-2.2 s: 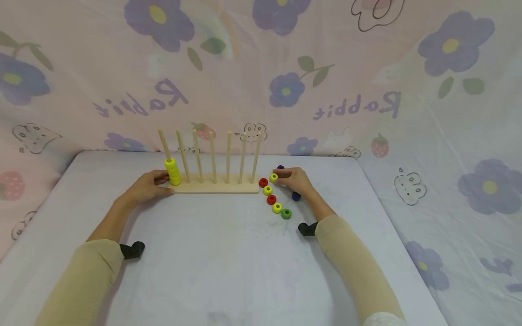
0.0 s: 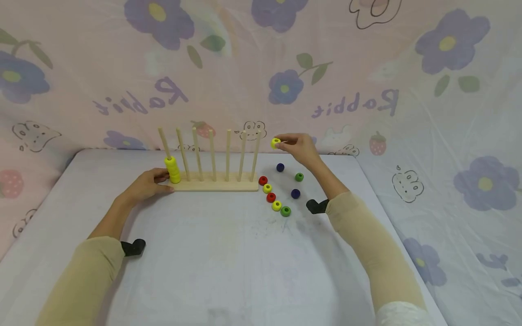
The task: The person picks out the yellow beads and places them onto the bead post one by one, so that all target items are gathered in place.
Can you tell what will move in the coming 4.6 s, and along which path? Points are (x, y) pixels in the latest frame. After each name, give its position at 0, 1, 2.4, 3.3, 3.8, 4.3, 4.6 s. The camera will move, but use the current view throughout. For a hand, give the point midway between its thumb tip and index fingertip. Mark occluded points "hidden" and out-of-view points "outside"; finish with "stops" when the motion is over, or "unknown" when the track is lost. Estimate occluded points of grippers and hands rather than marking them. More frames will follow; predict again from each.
yellow bead: (276, 142) (257, 120) (198, 114) (163, 117) (158, 120) (167, 145) (167, 145)
right hand: (277, 141) (258, 120) (198, 114) (164, 117) (158, 121) stops

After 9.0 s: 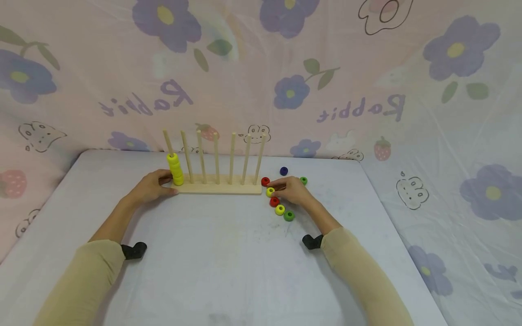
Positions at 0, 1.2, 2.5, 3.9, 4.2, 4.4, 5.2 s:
yellow bead: (270, 192) (274, 178) (273, 142) (226, 120) (212, 120) (208, 119) (173, 120)
right hand: (272, 192) (276, 180) (275, 143) (226, 119) (212, 118) (207, 117) (171, 121)

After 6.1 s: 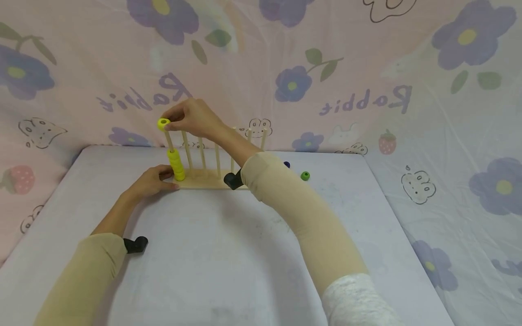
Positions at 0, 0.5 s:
yellow bead: (163, 124) (171, 149)

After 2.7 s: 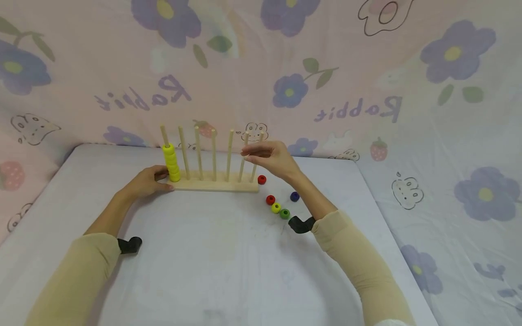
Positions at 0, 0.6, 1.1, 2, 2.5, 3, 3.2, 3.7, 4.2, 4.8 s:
yellow bead: (276, 207) (276, 207) (276, 207) (276, 209) (275, 209) (277, 206) (276, 205) (275, 198) (268, 188) (257, 176)
right hand: (246, 155) (267, 172) (278, 190) (279, 210) (277, 209) (277, 208) (278, 206) (277, 199) (269, 190) (258, 178)

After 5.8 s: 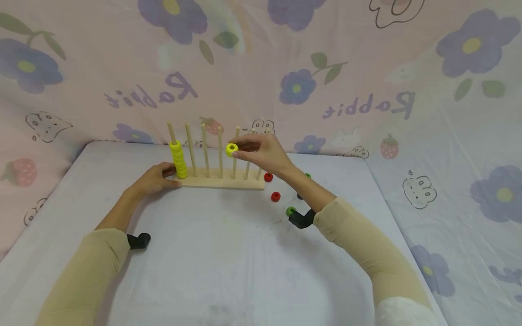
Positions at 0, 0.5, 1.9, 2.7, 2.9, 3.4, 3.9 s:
yellow bead: (232, 149) (213, 139) (172, 117) (169, 122) (169, 125) (175, 141) (175, 141)
right hand: (232, 150) (213, 138) (171, 116) (168, 121) (169, 121) (175, 110) (199, 107)

